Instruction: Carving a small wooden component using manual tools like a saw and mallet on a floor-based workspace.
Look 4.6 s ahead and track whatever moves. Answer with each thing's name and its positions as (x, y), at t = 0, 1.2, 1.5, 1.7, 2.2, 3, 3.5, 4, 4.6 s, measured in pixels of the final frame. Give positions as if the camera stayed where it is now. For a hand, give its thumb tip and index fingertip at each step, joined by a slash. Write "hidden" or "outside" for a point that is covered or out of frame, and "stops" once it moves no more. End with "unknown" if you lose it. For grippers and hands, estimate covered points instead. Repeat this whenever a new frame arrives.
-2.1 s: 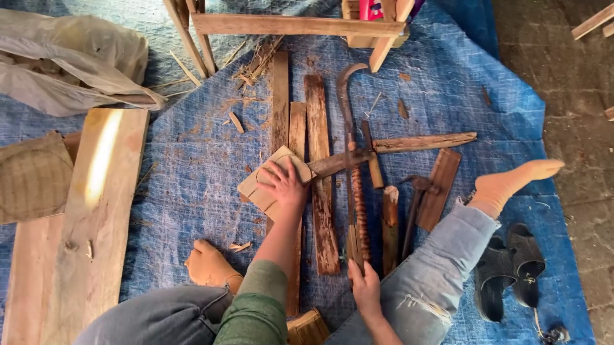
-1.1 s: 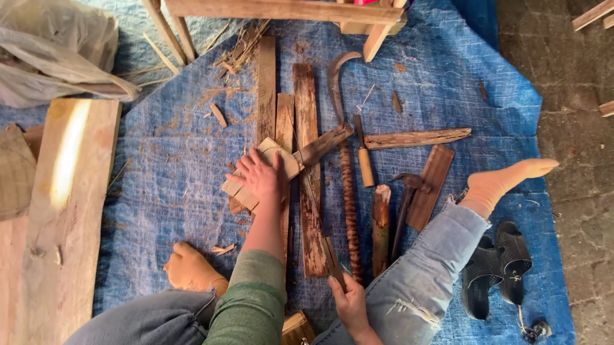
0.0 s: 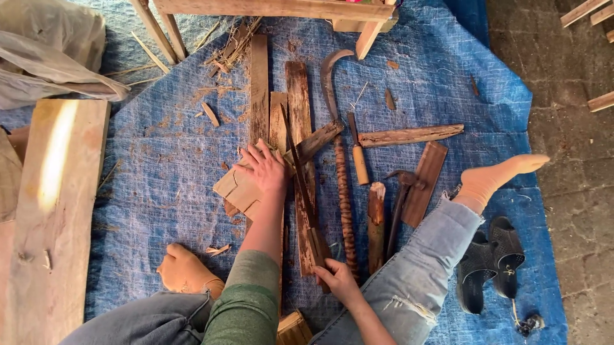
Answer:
small light wooden block with drawn outline: (248, 184) (233, 183) (237, 186) (237, 186) (239, 186) (237, 183) (234, 180) (235, 180) (237, 184)
hand saw with wooden handle: (307, 199) (297, 214) (296, 222) (298, 221) stops
small pink timer: hidden hidden hidden hidden hidden (457, 158) (430, 160) (427, 153) (473, 204)
left hand: (277, 151)/(258, 140) (255, 139)/(240, 135) (264, 146)/(242, 137) (264, 149)/(243, 138) (269, 148)/(246, 136) (267, 146)/(245, 135) (263, 141)/(242, 132) (264, 142)/(241, 133) (266, 145)/(245, 136)
right hand: (316, 268)/(314, 276) (316, 288)/(319, 304) (301, 303)/(308, 305) (304, 300)/(310, 300) (474, 244)/(478, 241) (520, 177)/(482, 168) (430, 166)/(453, 160) (412, 154)/(439, 145) (458, 199)/(485, 194)

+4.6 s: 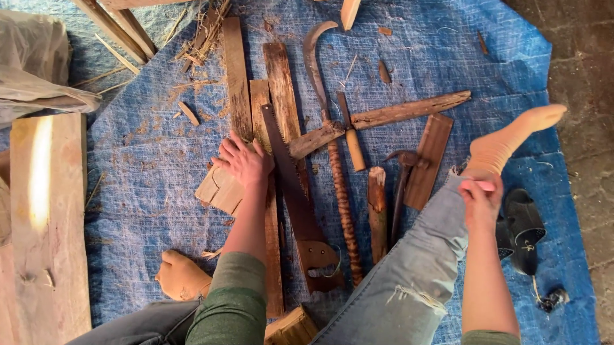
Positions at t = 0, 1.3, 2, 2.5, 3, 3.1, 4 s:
small light wooden block with drawn outline: (229, 182) (222, 183) (232, 181) (236, 179) (241, 176) (243, 176) (234, 180)
hand saw with wooden handle: (301, 211) (301, 211) (301, 202) (298, 206) (319, 198) (317, 198) (295, 212)
small pink timer: (479, 186) (484, 219) (479, 218) stops
right hand: (465, 180)/(496, 172) (468, 220)/(511, 217) (312, 273)/(321, 237) (306, 290)/(311, 246) (338, 256)/(340, 232) (331, 256)/(336, 229) (309, 273)/(313, 240)

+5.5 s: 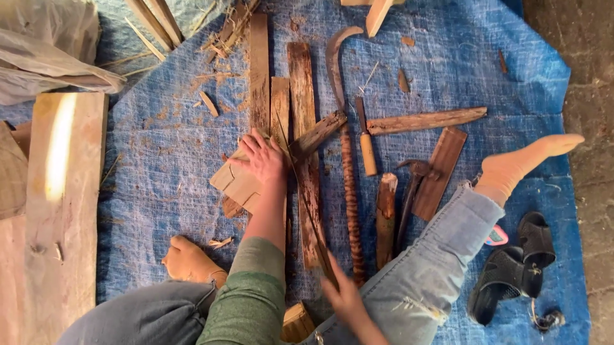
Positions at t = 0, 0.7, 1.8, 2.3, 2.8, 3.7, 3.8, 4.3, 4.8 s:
small light wooden block with drawn outline: (247, 178) (248, 179) (247, 178) (249, 177) (249, 178) (249, 179) (248, 177) (253, 176) (259, 177)
hand saw with wooden handle: (309, 216) (305, 201) (307, 214) (302, 193) (311, 218) (302, 196) (312, 217) (307, 197) (321, 201)
left hand: (271, 137)/(252, 128) (261, 139)/(242, 136) (276, 142)/(258, 129) (277, 140)/(260, 128) (278, 142)/(260, 128) (274, 144)/(259, 130) (274, 142)/(259, 128) (281, 145)/(269, 130) (281, 143)/(265, 133)
right hand: (324, 283)/(326, 252) (322, 266)/(327, 243) (320, 268)/(319, 245) (310, 242)/(313, 220) (324, 278)/(324, 255) (313, 253)/(315, 226) (327, 282)/(328, 259) (316, 249)/(319, 227) (328, 253)/(332, 232)

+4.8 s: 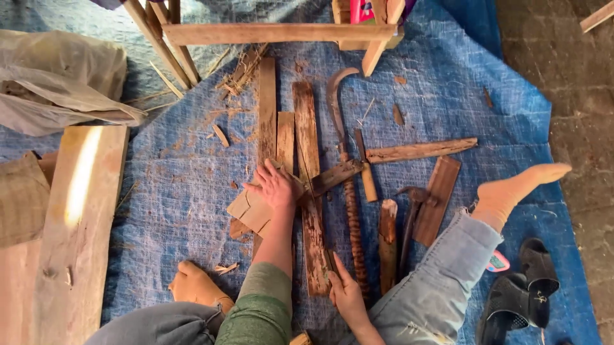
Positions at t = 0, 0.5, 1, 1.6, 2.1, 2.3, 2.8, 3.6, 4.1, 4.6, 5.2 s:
small light wooden block with drawn outline: (261, 202) (262, 198) (256, 194) (255, 193) (253, 194) (254, 194) (255, 195) (259, 195) (260, 192) (265, 191) (250, 185)
hand saw with wooden handle: (321, 222) (318, 232) (321, 227) (305, 212) (311, 230) (305, 206) (309, 220) (377, 179) (380, 181) (381, 199) (381, 199)
left hand: (282, 170)/(266, 160) (288, 175)/(274, 161) (284, 166)/(265, 158) (285, 165)/(261, 158) (280, 164)/(260, 157) (283, 164)/(262, 157) (287, 169)/(266, 159) (304, 177)/(270, 161) (278, 170)/(253, 158) (256, 198)/(239, 213) (245, 198)/(232, 204)
right hand: (330, 274)/(333, 253) (330, 278)/(333, 257) (335, 278)/(337, 256) (316, 262)/(317, 239) (326, 293)/(324, 269) (318, 250)/(316, 232) (325, 276)/(325, 255) (369, 227)/(382, 214) (359, 241)/(374, 221) (346, 254)/(351, 235) (347, 263)/(353, 247)

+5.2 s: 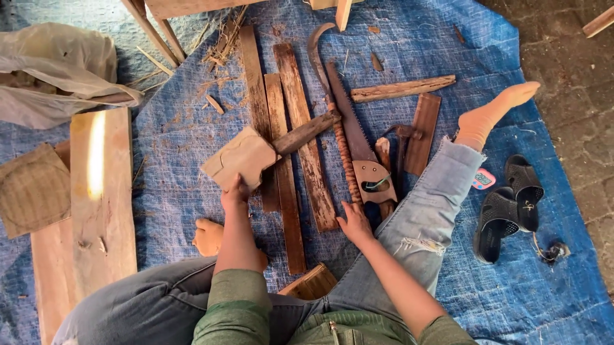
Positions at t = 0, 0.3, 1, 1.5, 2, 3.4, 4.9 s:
small light wooden block with drawn outline: (240, 161) (241, 165) (236, 172) (235, 172) (233, 170) (354, 163) (259, 191)
chisel with light wooden handle: (359, 129) (359, 129) (359, 129) (359, 129) (359, 129) hidden (372, 134)
left hand: (236, 173)/(227, 182) (242, 179)/(208, 194) (267, 185)/(251, 163) (269, 168)/(249, 149) (272, 174)/(239, 147) (335, 107)/(352, 118) (267, 153)/(253, 152)
right hand: (338, 216)/(343, 201) (349, 210)/(360, 194) (380, 189)/(383, 179) (383, 186)/(389, 177) (422, 175)/(416, 195) (350, 158)/(335, 155) (375, 147)/(385, 146)

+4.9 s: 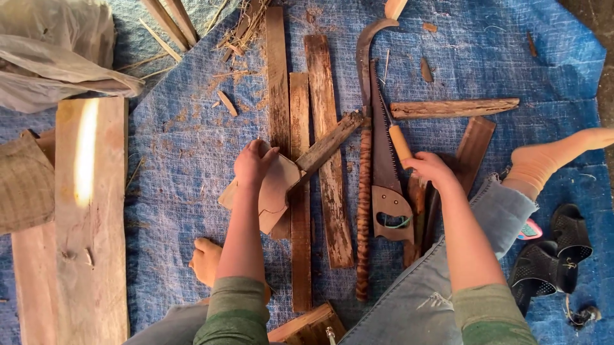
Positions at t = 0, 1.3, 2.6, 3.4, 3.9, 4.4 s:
small light wooden block with drawn outline: (263, 192) (252, 183) (254, 181) (249, 171) stops
chisel with light wooden handle: (396, 134) (333, 169) (308, 156) (307, 149) (294, 144) (306, 145)
claw hammer: (430, 213) (430, 213) (430, 213) (430, 213) (424, 178) (457, 211)
left hand: (278, 151)/(262, 146) (293, 163)/(291, 156) (294, 161)/(292, 152) (328, 155)/(318, 146) (311, 154)/(304, 152) (327, 154)/(319, 149)
right hand: (401, 162)/(412, 160) (327, 174)/(336, 159) (303, 162)/(307, 146) (319, 165)/(332, 144) (412, 199)/(421, 196) (422, 222)/(421, 228)

